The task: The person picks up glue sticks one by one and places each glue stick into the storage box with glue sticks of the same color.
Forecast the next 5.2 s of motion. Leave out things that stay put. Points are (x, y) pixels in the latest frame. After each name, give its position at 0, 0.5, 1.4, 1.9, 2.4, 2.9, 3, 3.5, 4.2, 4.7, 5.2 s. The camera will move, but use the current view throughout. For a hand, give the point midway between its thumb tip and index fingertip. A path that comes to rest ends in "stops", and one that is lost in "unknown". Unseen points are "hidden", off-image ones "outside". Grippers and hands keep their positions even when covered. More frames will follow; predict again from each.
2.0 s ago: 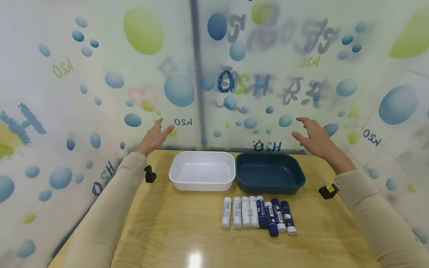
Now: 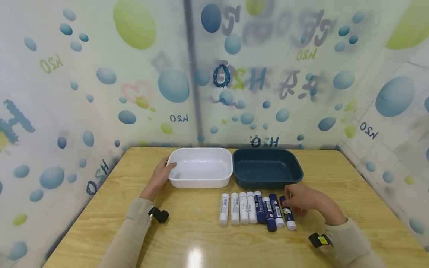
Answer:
dark blue glue stick: (288, 213) (292, 212) (297, 178) (287, 158) (286, 157) (284, 163) (285, 164) (287, 166) (285, 173) stops
right hand: (281, 203) (285, 206) (289, 169) (283, 148) (282, 151) (277, 157) (278, 157) (277, 157) (280, 164) (277, 162) (266, 170)

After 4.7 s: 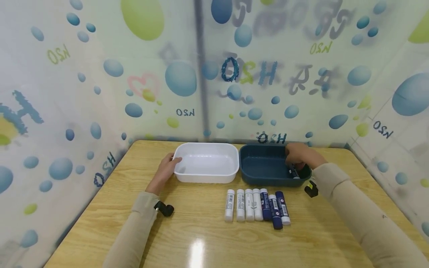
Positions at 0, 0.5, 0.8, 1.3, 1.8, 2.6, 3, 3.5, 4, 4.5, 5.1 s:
dark blue glue stick: (283, 208) (283, 208) (283, 208) (283, 208) (283, 208) (283, 208) (287, 207) (291, 205) (292, 201) (287, 197) (286, 186)
right hand: (284, 160) (274, 168) (274, 185) (275, 197) (273, 201) (276, 202) (278, 203) (284, 204) (285, 200) (279, 196) (277, 179)

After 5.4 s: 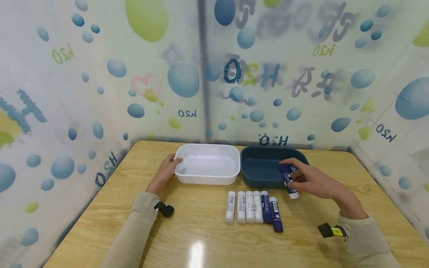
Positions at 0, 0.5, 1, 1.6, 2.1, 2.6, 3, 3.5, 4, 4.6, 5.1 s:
dark blue glue stick: (289, 182) (288, 157) (286, 147) (285, 159) (284, 165) (285, 168) (285, 171) (288, 174) (286, 171) stops
right hand: (280, 173) (280, 150) (278, 143) (277, 154) (276, 161) (278, 163) (278, 165) (280, 166) (280, 164) (274, 156) (274, 186)

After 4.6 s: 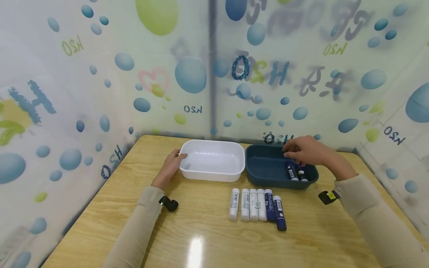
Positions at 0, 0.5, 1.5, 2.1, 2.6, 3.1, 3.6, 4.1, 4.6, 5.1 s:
dark blue glue stick: (279, 213) (279, 213) (279, 213) (279, 213) (279, 213) (279, 213) (281, 213) (284, 214) (291, 214) (298, 212)
right hand: (280, 155) (281, 185) (278, 193) (280, 200) (277, 201) (274, 200) (275, 200) (277, 202) (281, 201) (285, 200)

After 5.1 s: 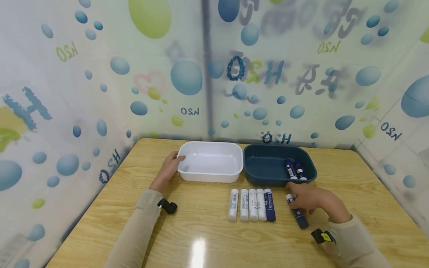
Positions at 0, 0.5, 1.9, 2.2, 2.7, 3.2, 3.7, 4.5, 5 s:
dark blue glue stick: (297, 211) (298, 209) (304, 204) (304, 203) (304, 202) (303, 202) (302, 203) (302, 202) (305, 199)
right hand: (284, 200) (286, 203) (291, 201) (291, 200) (291, 197) (290, 198) (290, 199) (289, 198) (293, 195)

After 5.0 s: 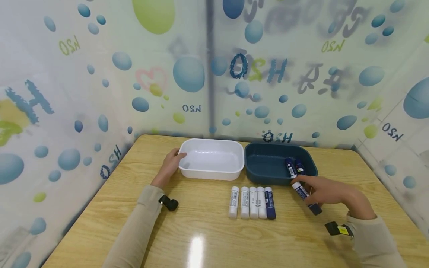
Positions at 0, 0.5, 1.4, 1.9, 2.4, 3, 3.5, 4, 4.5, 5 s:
dark blue glue stick: (306, 198) (310, 182) (287, 162) (286, 166) stops
right hand: (294, 194) (294, 176) (278, 157) (279, 160) (281, 163) (281, 155) (273, 165) (261, 186) (260, 191) (259, 193)

